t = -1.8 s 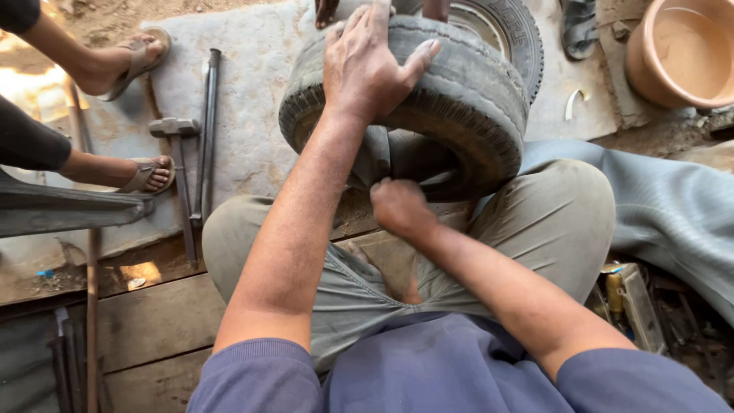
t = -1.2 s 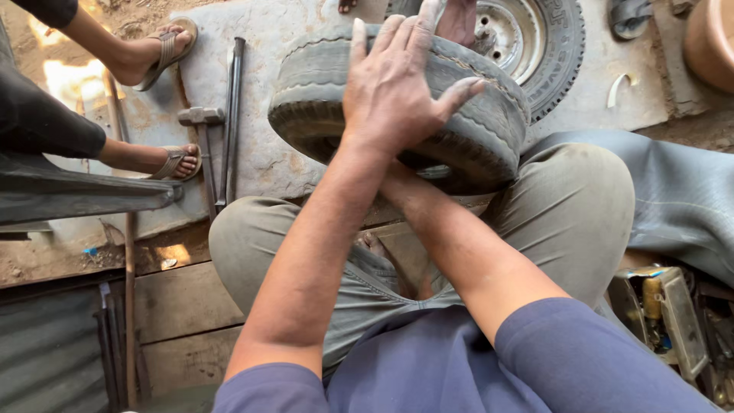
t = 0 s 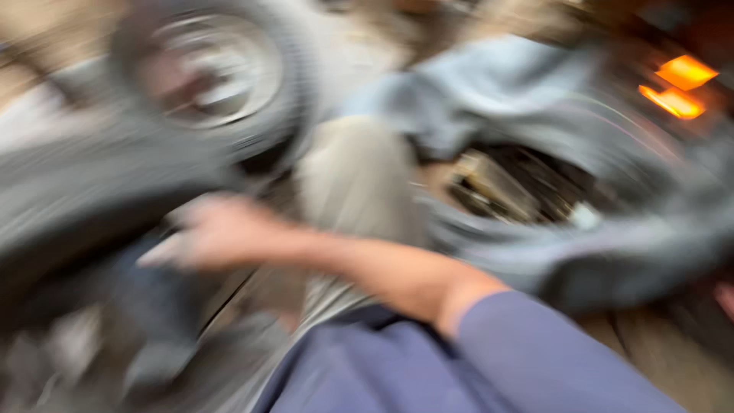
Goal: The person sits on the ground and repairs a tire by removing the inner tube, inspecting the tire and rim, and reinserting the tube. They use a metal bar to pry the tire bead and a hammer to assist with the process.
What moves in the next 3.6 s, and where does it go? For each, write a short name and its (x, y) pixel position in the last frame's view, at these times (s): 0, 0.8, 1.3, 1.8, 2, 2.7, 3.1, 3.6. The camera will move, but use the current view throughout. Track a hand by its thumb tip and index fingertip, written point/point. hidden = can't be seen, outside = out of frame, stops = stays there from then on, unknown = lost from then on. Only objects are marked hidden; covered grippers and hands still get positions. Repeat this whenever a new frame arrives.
worn tire without rim: (92, 218) (9, 259) outside outside outside (42, 392) (97, 368) (108, 383)
small gray inner tube with blue stripe: (161, 304) (142, 252) (103, 244) (194, 264) (254, 211) (232, 168) (183, 216) outside
right hand: (160, 266)/(193, 241) (97, 287)/(97, 273) (50, 314)/(50, 296) (243, 306)/(202, 306) (221, 251)/(201, 238) (148, 222)/(117, 207) (128, 260)/(103, 248) outside

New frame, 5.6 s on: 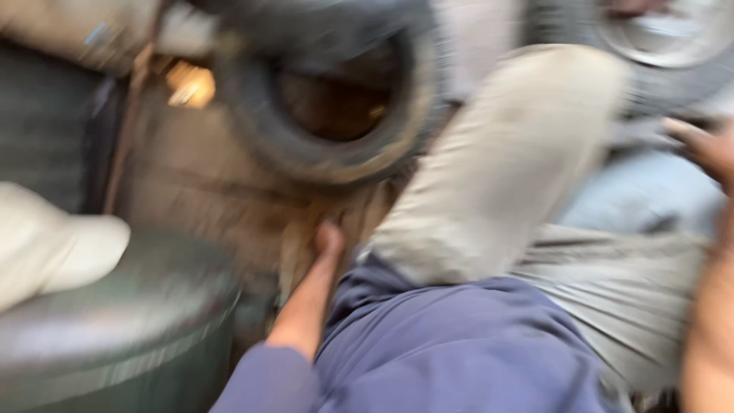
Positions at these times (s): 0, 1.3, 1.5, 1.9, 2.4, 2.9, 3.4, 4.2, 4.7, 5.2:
wheel with tire on white metal rim: (654, 23) (654, 23) (654, 23) (654, 23) (643, 67) (648, 62) (666, 58) (663, 57) (668, 51) (668, 51)
thin bent metal valve tool: hidden hidden outside (710, 74) (703, 96) (698, 78) (675, 77) (632, 3) outside outside
left hand: (332, 217)/(333, 219) (628, 80)/(660, 44) (583, 116)/(655, 76) (583, 117)/(668, 69) (591, 172)/(649, 104) (610, 74)/(635, 55) (627, 74)/(663, 25) (596, 18)/outside stops
right hand: (665, 142)/(686, 162) outside/(731, 94) outside (723, 96)/(724, 81) (725, 103)/(718, 104) (718, 97)/(714, 100) (694, 92)/(689, 96) (588, 88)/(590, 99) (585, 90)/(586, 96) (587, 99)/(588, 100)

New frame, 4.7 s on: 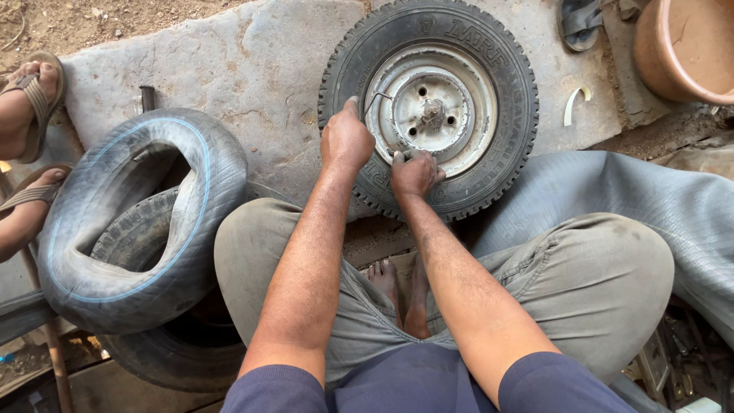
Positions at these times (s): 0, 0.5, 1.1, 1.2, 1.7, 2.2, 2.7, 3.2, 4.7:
thin bent metal valve tool: (373, 101) (373, 102) (376, 102) (375, 102) (375, 101) (378, 100) (376, 100) (376, 101) (433, 153)
left hand: (353, 130)/(349, 99) (354, 132)/(351, 100) (354, 131)/(352, 101) (354, 131)/(352, 101) (354, 131)/(355, 100) (357, 132)/(355, 101) (356, 130)/(358, 104) (354, 130)/(354, 100) (421, 156)/(434, 129)
right hand: (399, 157)/(404, 159) (405, 164)/(406, 162) (399, 156)/(409, 152) (400, 155)/(410, 151) (403, 161)/(403, 159) (410, 152)/(404, 154) (407, 157)/(406, 154) (412, 160)/(401, 154) (446, 160)/(446, 157)

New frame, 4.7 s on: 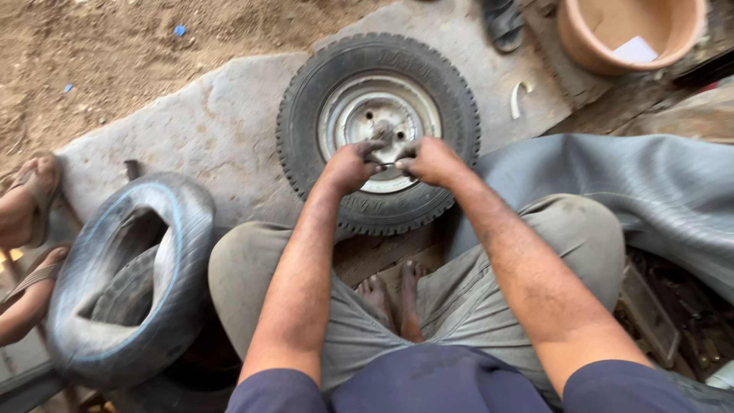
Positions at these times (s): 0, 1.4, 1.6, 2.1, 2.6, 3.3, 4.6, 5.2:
thin bent metal valve tool: (384, 164) (375, 165) (376, 165) (376, 165) (381, 166) (393, 179) stops
left hand: (373, 169)/(380, 143) (335, 181)/(348, 149) (334, 182)/(348, 149) (338, 172)/(346, 151) (356, 170)/(370, 151) (377, 176)/(389, 165) (375, 176)/(390, 160) (374, 167)/(385, 160)
right hand: (397, 167)/(398, 164) (395, 180)/(399, 177) (395, 180)/(399, 177) (395, 178)/(394, 182) (400, 175)/(398, 179) (412, 189)/(402, 179) (406, 188)/(398, 173) (397, 168)/(398, 176)

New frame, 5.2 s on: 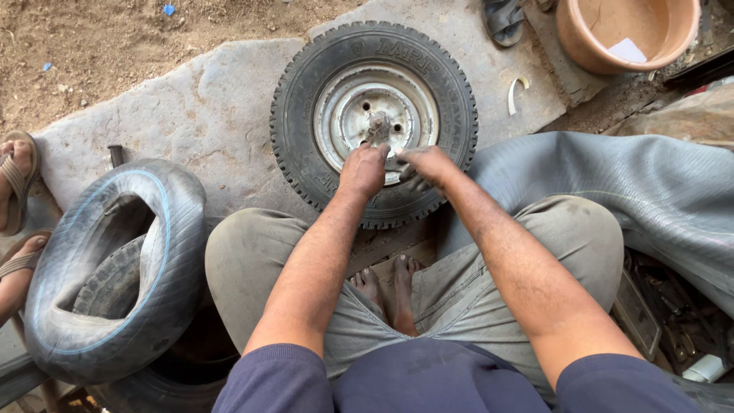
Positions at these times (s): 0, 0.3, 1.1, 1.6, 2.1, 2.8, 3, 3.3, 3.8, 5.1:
thin bent metal valve tool: (392, 170) (393, 171) (386, 164) (374, 169) (368, 167) (364, 166) (362, 166) (363, 167) (369, 165) (370, 133)
left hand: (377, 158)/(389, 151) (375, 164)/(389, 156) (375, 161)/(386, 143) (328, 150)/(334, 137) (301, 152)/(293, 131) (308, 152)/(297, 132) (309, 154)/(299, 134) (309, 153)/(300, 133) (310, 153)/(302, 135) (358, 146)/(351, 131)
right hand: (400, 160)/(400, 168) (406, 180)/(399, 170) (398, 175)/(397, 169) (401, 170)/(392, 169) (397, 169)/(388, 167) (387, 172)/(382, 171) (385, 167)/(379, 162) (389, 171)/(382, 174) (393, 164)/(386, 162) (367, 153)/(370, 147)

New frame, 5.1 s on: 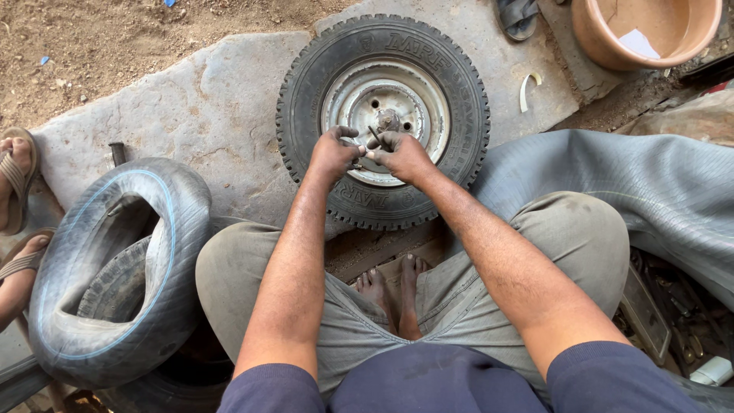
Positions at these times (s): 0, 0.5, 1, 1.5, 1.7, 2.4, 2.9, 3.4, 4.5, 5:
wheel with tire on white metal rim: (383, 122) (383, 122) (383, 122) (383, 122) (383, 122) (383, 122) (383, 122) (383, 122) (379, 114) (395, 66)
thin bent metal valve tool: (374, 137) (373, 140) (503, 136) (637, 132) (609, 244) hidden hidden hidden hidden hidden
left hand: (362, 150)/(354, 135) (366, 147)/(359, 136) (341, 152)/(312, 121) (337, 150)/(317, 121) (337, 147)/(312, 121) (342, 150)/(305, 122) (337, 150)/(286, 122) (323, 145)/(265, 142) (288, 168)/(303, 199) (294, 97)/(298, 102)
right hand: (371, 158)/(374, 151) (371, 155)/(375, 152) (487, 120)/(492, 117) (624, 142)/(626, 146) (598, 239)/(601, 237) (616, 285)/(620, 277) (585, 270)/(596, 271) (498, 89)/(503, 83) (477, 145)/(457, 156) (524, 75)/(497, 71)

